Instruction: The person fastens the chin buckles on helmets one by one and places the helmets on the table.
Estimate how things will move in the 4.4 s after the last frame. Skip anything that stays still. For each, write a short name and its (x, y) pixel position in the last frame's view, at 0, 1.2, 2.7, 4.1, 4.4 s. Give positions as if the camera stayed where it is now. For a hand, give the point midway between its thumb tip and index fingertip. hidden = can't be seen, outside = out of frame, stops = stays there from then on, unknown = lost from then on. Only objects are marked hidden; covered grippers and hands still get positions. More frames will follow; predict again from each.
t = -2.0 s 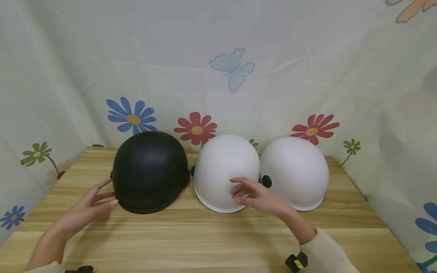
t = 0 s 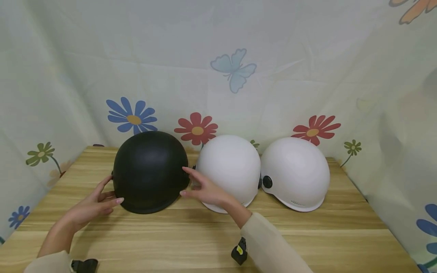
black helmet: (151, 172) (151, 173) (150, 162) (164, 167) (164, 167)
right hand: (179, 179) (175, 177) (185, 174) (190, 175) (190, 174)

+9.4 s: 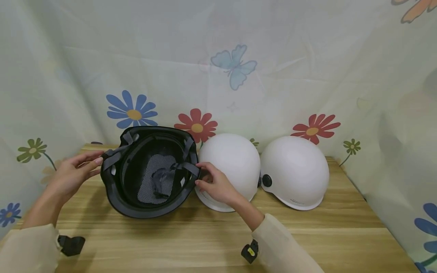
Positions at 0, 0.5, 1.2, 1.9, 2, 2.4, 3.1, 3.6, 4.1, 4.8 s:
left hand: (102, 155) (104, 156) (101, 155) (102, 147) (103, 146) (106, 145) (109, 145) (114, 146) (111, 154) (109, 161)

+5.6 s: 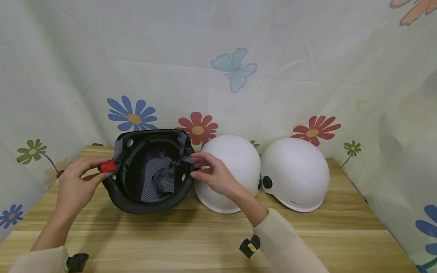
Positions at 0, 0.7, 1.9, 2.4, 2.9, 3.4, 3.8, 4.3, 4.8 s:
left hand: (108, 166) (105, 173) (106, 178) (107, 177) stops
right hand: (188, 165) (169, 177) (165, 187) (159, 192) (156, 192) (154, 197) (153, 199) (152, 199) (151, 203)

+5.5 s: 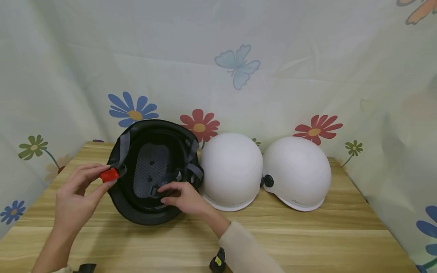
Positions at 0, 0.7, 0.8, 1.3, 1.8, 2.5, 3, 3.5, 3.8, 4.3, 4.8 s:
black helmet: (154, 172) (148, 172) (149, 172) (148, 168) (147, 164) (149, 165) stops
left hand: (110, 175) (104, 175) (104, 175) (106, 174) (107, 172) (110, 167) (128, 166) (139, 168) (143, 169) (147, 171) (151, 174)
right hand: (158, 195) (166, 190) (167, 189) (174, 183) (182, 181) (183, 175) (181, 175) (176, 170) (174, 173) (175, 170) (165, 174)

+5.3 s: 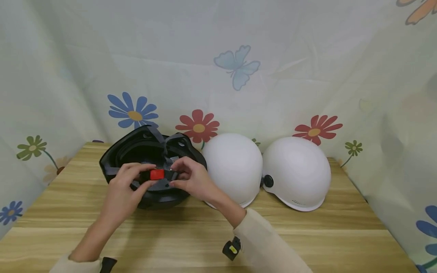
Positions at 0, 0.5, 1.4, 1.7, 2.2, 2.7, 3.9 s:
left hand: (153, 174) (153, 175) (150, 172) (151, 173) (149, 175) (137, 178) (107, 178)
right hand: (168, 176) (168, 176) (166, 175) (164, 177) (163, 177) (185, 169) (191, 175)

